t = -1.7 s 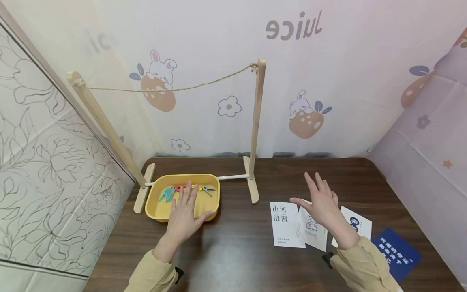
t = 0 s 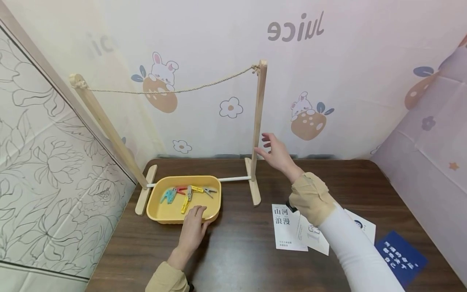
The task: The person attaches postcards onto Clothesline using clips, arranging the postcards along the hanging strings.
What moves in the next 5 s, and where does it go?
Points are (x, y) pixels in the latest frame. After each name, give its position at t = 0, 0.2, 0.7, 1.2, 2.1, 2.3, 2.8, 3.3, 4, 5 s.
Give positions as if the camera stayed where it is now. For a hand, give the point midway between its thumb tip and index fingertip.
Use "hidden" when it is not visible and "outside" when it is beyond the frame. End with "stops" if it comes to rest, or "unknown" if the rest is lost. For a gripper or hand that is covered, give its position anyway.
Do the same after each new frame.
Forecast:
wooden clothesline rack with string: (257, 135) (257, 135) (256, 135) (257, 134) (273, 136) (276, 136) (288, 137) (298, 137) (312, 138) (331, 138)
yellow plastic basket: (184, 200) (184, 200) (184, 200) (184, 199) (190, 201) (193, 201) (202, 202) (210, 204) (221, 205) (235, 207)
white postcard with green Chinese characters: (290, 227) (290, 227) (290, 227) (290, 227) (290, 227) (290, 227) (290, 227) (296, 230) (310, 233) (326, 233)
left hand: (215, 216) (214, 217) (214, 220) (213, 219) (220, 218) (224, 219) (232, 222) (239, 226) (250, 230) (267, 233)
right hand: (266, 141) (263, 138) (259, 135) (259, 137) (276, 139) (280, 140) (291, 142) (300, 144) (313, 144) (330, 144)

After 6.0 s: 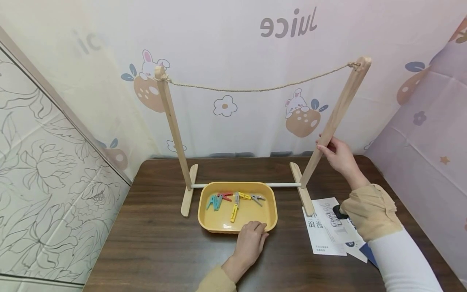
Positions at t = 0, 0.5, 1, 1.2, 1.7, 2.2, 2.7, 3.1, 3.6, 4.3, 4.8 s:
left hand: (275, 231) (263, 225) (255, 219) (250, 214) (244, 210) (245, 208) (244, 208) (242, 209) (235, 213) (239, 211) (239, 216)
right hand: (327, 141) (330, 150) (319, 179) (309, 190) (293, 211) (286, 215) (283, 217) stops

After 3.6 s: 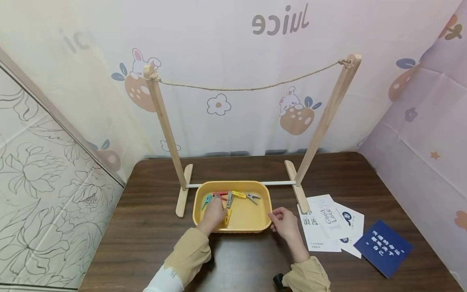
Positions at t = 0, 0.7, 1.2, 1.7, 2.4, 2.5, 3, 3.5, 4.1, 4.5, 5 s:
right hand: (278, 216) (278, 216) (278, 216) (278, 216) (278, 216) (278, 216) (278, 216) (283, 216) (307, 219) (326, 217) (341, 214)

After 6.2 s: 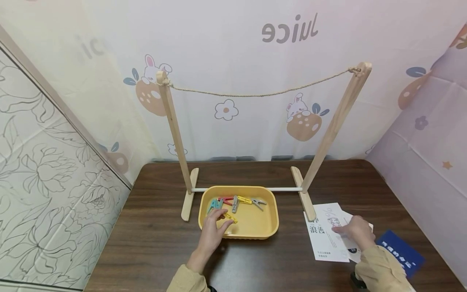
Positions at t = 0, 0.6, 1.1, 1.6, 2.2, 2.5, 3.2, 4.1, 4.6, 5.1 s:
yellow clothes clip: (231, 217) (231, 217) (229, 215) (226, 210) (220, 203) (217, 199) (208, 183) (202, 162) (196, 143) (190, 124)
white Good Luck postcard: (336, 226) (337, 227) (343, 228) (330, 222) (311, 214) (296, 209) (267, 196) (238, 183) (224, 175) (214, 164)
left hand: (238, 218) (238, 218) (237, 216) (236, 211) (229, 202) (225, 199) (216, 185) (210, 160) (205, 141) (199, 120)
right hand: (351, 230) (359, 231) (367, 231) unknown

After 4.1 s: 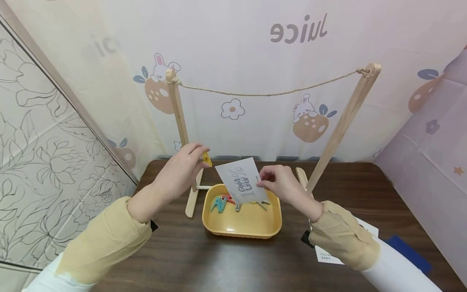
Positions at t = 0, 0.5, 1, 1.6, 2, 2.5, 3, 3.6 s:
yellow clothes clip: (207, 159) (202, 141) (197, 121) (192, 100) (192, 88) (189, 75) (189, 73) (191, 78)
white Good Luck postcard: (242, 181) (229, 173) (219, 162) (205, 148) (201, 137) (199, 126) (197, 121) (197, 117)
left hand: (216, 158) (211, 139) (206, 118) (202, 95) (201, 81) (198, 67) stops
right hand: (266, 185) (253, 177) (242, 167) (229, 153) (226, 143) (224, 132) (222, 127) (222, 124)

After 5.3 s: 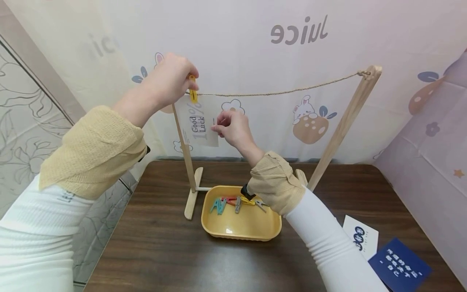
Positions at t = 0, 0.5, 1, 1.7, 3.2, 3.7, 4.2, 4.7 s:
left hand: (203, 81) (203, 82) (201, 81) (199, 77) (209, 146) (214, 171) (222, 189) (233, 198)
right hand: (221, 127) (222, 127) (222, 127) (230, 128) (276, 165) (284, 185) (285, 199) (286, 205)

